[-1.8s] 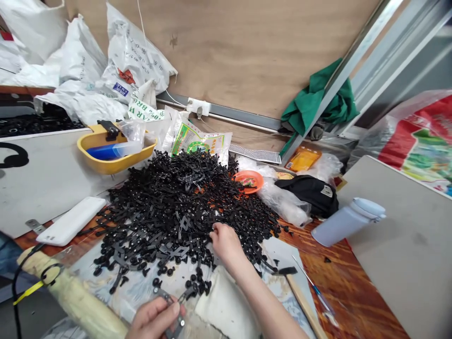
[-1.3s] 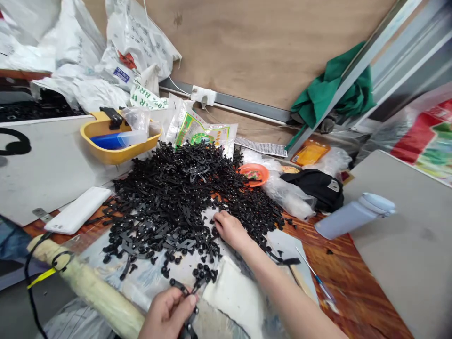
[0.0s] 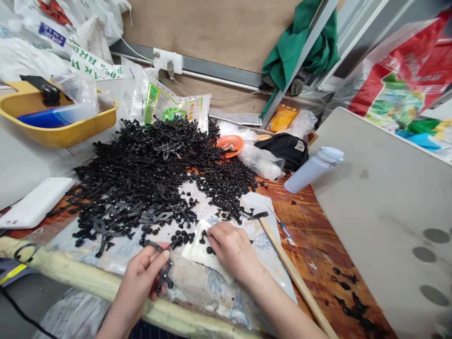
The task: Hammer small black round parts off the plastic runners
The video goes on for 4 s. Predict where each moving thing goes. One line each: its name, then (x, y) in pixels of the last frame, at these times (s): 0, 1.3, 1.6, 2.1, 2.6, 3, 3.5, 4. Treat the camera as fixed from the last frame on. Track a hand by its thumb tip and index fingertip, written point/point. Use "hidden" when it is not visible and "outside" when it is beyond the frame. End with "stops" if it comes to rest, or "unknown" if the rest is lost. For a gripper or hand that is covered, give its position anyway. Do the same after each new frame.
black plastic scissor linkage: (163, 269) (163, 272) (163, 271) (163, 272) (165, 272) (164, 272) (198, 312) (204, 307)
left hand: (172, 250)/(167, 250) (171, 251)/(169, 252) (170, 251)/(168, 249) (171, 250)/(168, 248) (172, 251)/(168, 249) (171, 251)/(168, 249) (206, 286)/(202, 283) (217, 270)/(207, 280)
right hand: (212, 236)/(208, 243) (207, 248)/(206, 256) (212, 239)/(208, 239) (220, 245)/(216, 250) (227, 253)/(219, 254) (224, 249)/(218, 249) (217, 270)/(213, 274) (271, 243)/(273, 237)

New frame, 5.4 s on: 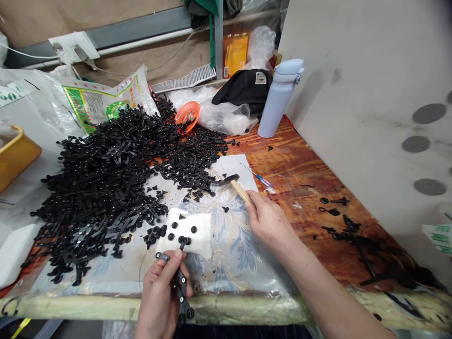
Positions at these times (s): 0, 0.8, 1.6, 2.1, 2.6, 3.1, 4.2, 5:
black plastic scissor linkage: (181, 286) (181, 284) (177, 289) (170, 289) (159, 278) (164, 268) (165, 266) (160, 270)
small hammer with wooden handle: (263, 218) (261, 215) (223, 257) (222, 266) (234, 267) (234, 264) (235, 265) (214, 253)
left hand: (183, 248)/(181, 261) (184, 249)/(179, 262) (181, 248)/(180, 262) (179, 250)/(177, 270) (179, 256)/(174, 274) (182, 252)/(174, 271) stops
right hand: (250, 203)/(246, 194) (246, 204)/(243, 193) (223, 257)/(200, 231) (223, 263)/(202, 241) (235, 265)/(213, 243) (236, 264)/(214, 242) (236, 263)/(214, 240) (215, 250)/(193, 224)

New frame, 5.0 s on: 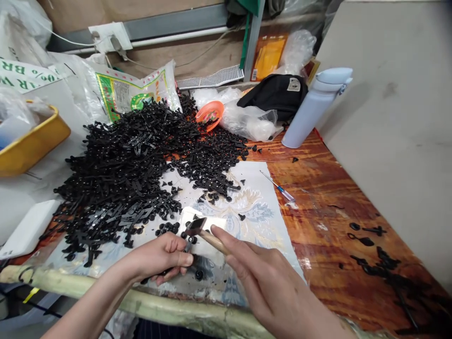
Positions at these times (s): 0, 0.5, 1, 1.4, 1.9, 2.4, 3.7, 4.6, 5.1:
black plastic scissor linkage: (173, 268) (173, 267) (176, 263) (177, 264) (176, 264) (178, 264) (178, 262) (178, 261) (182, 261)
small hammer with wooden handle: (237, 264) (232, 264) (245, 257) (246, 257) (237, 259) (237, 264) (246, 252) (242, 254) (240, 259)
right hand: (236, 260)/(214, 229) (234, 258)/(211, 230) (237, 252)/(217, 230) (239, 252)/(219, 228) (234, 254)/(214, 228) (234, 258)/(213, 224) (239, 246)/(222, 224) (237, 250)/(218, 228) (232, 255)/(213, 235)

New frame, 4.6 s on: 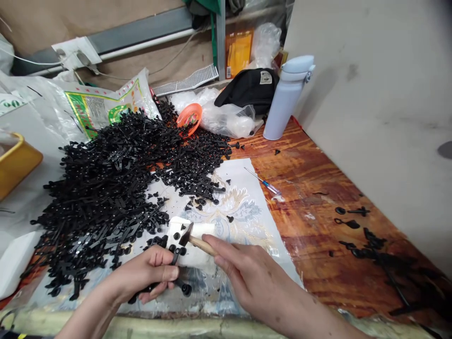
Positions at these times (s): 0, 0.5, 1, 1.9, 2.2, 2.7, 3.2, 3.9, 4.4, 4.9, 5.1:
black plastic scissor linkage: (165, 280) (169, 279) (170, 280) (162, 283) (152, 276) (159, 272) (174, 320) (178, 306) (187, 274) (189, 274) (191, 274)
small hammer with wooden handle: (227, 263) (226, 268) (217, 276) (226, 256) (232, 266) (209, 286) (210, 295) (209, 267) (235, 252) (241, 253) (241, 253)
left hand: (183, 271)/(170, 288) (187, 274)/(169, 288) (182, 277)/(167, 288) (180, 278)/(168, 291) (166, 249)/(168, 268) (152, 264)/(156, 258) (186, 336)/(184, 330) (188, 271)/(182, 295) (190, 242)/(182, 268) (190, 246)/(185, 266) (192, 246)/(187, 265)
right hand: (222, 259)/(202, 239) (218, 265)/(198, 246) (218, 273)/(193, 247) (211, 252)/(200, 233) (203, 265)/(206, 255) (178, 281)/(189, 270) outside/(198, 313) (181, 272)/(193, 269) (219, 234)/(221, 248) (225, 233)/(226, 247) (226, 232)/(227, 247)

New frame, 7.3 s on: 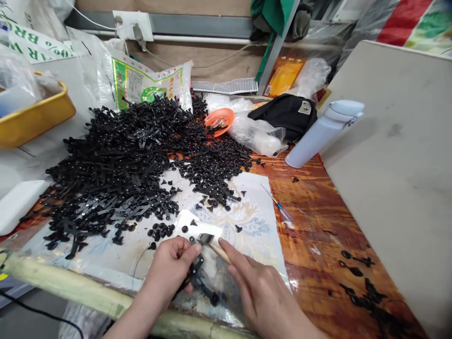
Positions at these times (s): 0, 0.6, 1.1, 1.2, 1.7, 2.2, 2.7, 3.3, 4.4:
black plastic scissor linkage: (196, 276) (200, 289) (171, 328) (164, 326) (145, 277) (155, 263) (156, 261) (156, 254) (155, 260)
small hammer with wooden handle: (239, 274) (242, 249) (221, 274) (218, 278) (222, 276) (221, 279) (223, 279) (221, 275) (209, 270)
left hand: (204, 242)/(191, 260) (207, 262)/(194, 280) (103, 316)/(165, 265) (126, 316)/(175, 285) (162, 254)/(152, 274) (174, 239)/(161, 253) (177, 238)/(161, 251) (177, 239)/(161, 251) (172, 242)/(161, 253)
right hand: (243, 270)/(225, 238) (217, 253)/(214, 245) (188, 288)/(194, 266) (183, 291)/(191, 268) (207, 263)/(206, 276) (211, 268)/(209, 272) (214, 266)/(210, 273) (214, 268)/(203, 245) (204, 264)/(192, 237)

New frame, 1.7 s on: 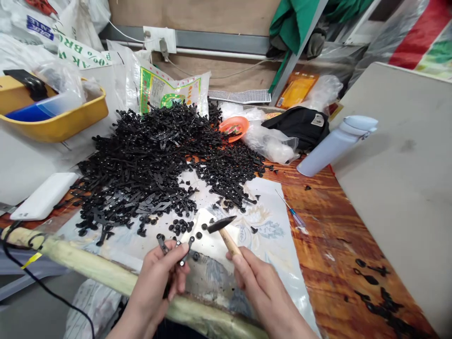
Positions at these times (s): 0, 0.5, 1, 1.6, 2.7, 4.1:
black plastic scissor linkage: (175, 263) (182, 252) (183, 250) (183, 244) (181, 250) (178, 258)
small hammer with wooden handle: (245, 268) (241, 273) (242, 273) (246, 267) (234, 261) (260, 269)
left hand: (190, 244)/(180, 262) (199, 231)/(186, 244) (201, 231)/(186, 242) (201, 232)/(185, 242) (196, 234)/(185, 245) (193, 246)/(183, 257)
right hand: (232, 254)/(228, 269) (231, 262)/(228, 267) (234, 261)/(229, 268) (239, 260)/(227, 239) (229, 256)/(215, 231) (261, 255)/(251, 228)

